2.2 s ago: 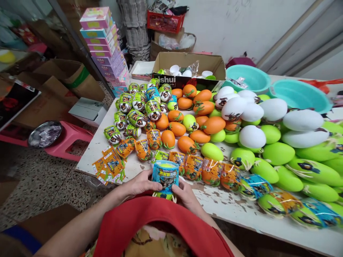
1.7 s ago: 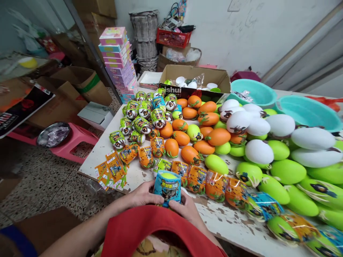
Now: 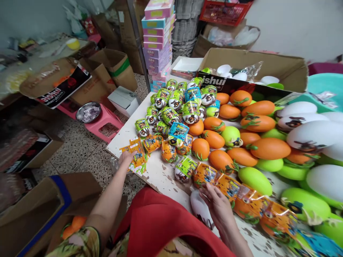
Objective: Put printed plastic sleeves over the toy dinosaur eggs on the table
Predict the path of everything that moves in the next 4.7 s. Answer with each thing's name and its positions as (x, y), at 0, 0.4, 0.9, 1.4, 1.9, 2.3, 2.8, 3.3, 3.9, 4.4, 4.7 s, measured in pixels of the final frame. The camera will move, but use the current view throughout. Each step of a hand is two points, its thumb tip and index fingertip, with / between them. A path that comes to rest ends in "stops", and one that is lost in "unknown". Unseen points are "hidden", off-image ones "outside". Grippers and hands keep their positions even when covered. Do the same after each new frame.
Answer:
orange printed sleeve: (137, 154) (134, 154) (133, 158) (133, 155) (135, 159) (153, 179) (179, 185) (191, 175) (181, 153) (173, 149) (184, 154)
orange toy dinosaur egg: (200, 149) (200, 149) (200, 149) (200, 149) (200, 149) (200, 149) (200, 149) (200, 149) (201, 146) (209, 148) (199, 171)
right hand: (207, 184)/(206, 185) (198, 183)/(198, 184) (183, 180)/(183, 183) (175, 181)/(177, 184) (174, 183)/(175, 185) (165, 179)/(163, 172) (178, 172)/(183, 180) (193, 170)/(191, 172) (197, 149)/(210, 142) (203, 150)/(215, 143) (204, 175)/(199, 161)

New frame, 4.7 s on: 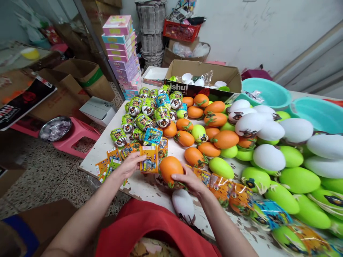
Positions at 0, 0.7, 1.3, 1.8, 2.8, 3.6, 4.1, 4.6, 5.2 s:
orange printed sleeve: (149, 158) (157, 175) (162, 170) (166, 182) (166, 192) (180, 147) (177, 150) stops
orange toy dinosaur egg: (171, 171) (163, 183) (165, 187) (165, 202) (165, 197) (180, 150) (177, 152) stops
green printed sleeve: (112, 168) (112, 168) (112, 168) (112, 168) (112, 168) (112, 168) (111, 171) (149, 187) (152, 189)
left hand: (148, 156)/(150, 154) (162, 168)/(161, 171) (157, 174)/(161, 170) (163, 195)/(168, 177) (160, 201)/(164, 192) (105, 161)/(104, 164) (108, 167)/(106, 170) (147, 175)/(143, 182) (148, 180)/(150, 182)
right hand: (174, 174)/(172, 162) (163, 194)/(162, 168) (166, 193)/(165, 174) (174, 192)/(166, 179) (169, 204)/(167, 191) (176, 151)/(179, 151) (177, 155)/(183, 148) (150, 185)/(149, 185) (160, 191)/(160, 194)

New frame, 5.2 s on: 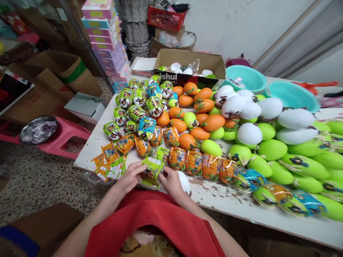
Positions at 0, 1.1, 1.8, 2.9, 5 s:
green printed sleeve: (152, 171) (160, 176) (161, 166) (168, 178) (168, 140)
white toy dinosaur egg: (183, 183) (171, 187) (165, 180) (168, 181) (170, 144)
left hand: (147, 164)/(149, 166) (164, 170)/(166, 171) (160, 175)/(163, 167) (165, 185)/(168, 178) (105, 152)/(103, 152)
right hand: (159, 173)/(159, 176) (174, 194)/(170, 175) (165, 187)/(165, 167) (174, 185)/(168, 175) (177, 147)/(184, 141)

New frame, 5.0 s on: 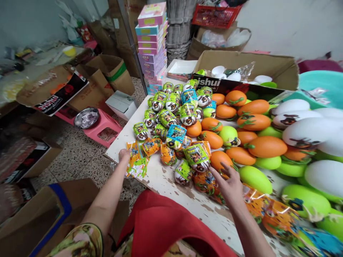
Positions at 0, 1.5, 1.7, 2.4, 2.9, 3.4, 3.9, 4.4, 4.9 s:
orange printed sleeve: (134, 153) (188, 181) (195, 188) (179, 161) (176, 160) (182, 167) (191, 175) (197, 183) (199, 185)
orange toy dinosaur egg: (221, 161) (221, 161) (221, 161) (220, 160) (221, 157) (274, 195) (208, 198) (199, 196) (195, 204)
left hand: (131, 149)/(129, 149) (182, 175)/(181, 181) (195, 184)/(193, 184) (178, 159)/(178, 156) (175, 158)/(174, 154) unknown
right hand: (211, 167)/(219, 162) (190, 181)/(189, 181) (195, 183)/(194, 184) (219, 164)/(230, 159) (217, 161)/(233, 157) (310, 208)/(273, 182) (223, 210)/(210, 182) (208, 207)/(199, 178) (217, 199)/(203, 186)

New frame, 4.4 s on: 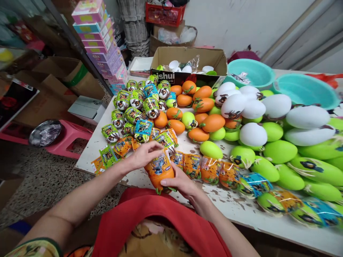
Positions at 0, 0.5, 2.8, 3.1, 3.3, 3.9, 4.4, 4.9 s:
orange printed sleeve: (159, 166) (162, 168) hidden (186, 143) stops
orange toy dinosaur egg: (162, 177) (161, 185) hidden (188, 145) stops
green printed sleeve: (109, 157) (109, 157) (107, 157) (104, 164) (108, 163) (156, 159) (165, 158) (171, 158)
left hand: (161, 152)/(163, 149) (159, 175)/(163, 167) (102, 159)/(99, 159) (99, 160)/(99, 161) (100, 161)/(103, 161) (152, 155)/(147, 162) (159, 155)/(151, 161) (170, 154)/(171, 157)
right hand: (163, 182)/(160, 162) (169, 174)/(163, 167) unknown

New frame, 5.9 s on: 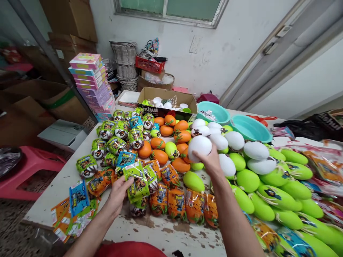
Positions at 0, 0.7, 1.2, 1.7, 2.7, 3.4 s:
green printed sleeve: (136, 182) (141, 206) (136, 208) (147, 207) (150, 222) (154, 225)
white toy dinosaur egg: (200, 148) (166, 221) (151, 227) (150, 220) (149, 238) (153, 225)
left hand: (137, 178)/(138, 174) (146, 194)/(150, 191) (144, 197)/(145, 201) (147, 194)/(148, 182) (147, 233)/(152, 220) (148, 241)/(153, 217)
right hand: (192, 151)/(204, 142) (179, 214)/(163, 209) (159, 230)/(152, 209) (150, 239)/(149, 206) (155, 236)/(152, 222) (153, 249)/(155, 223)

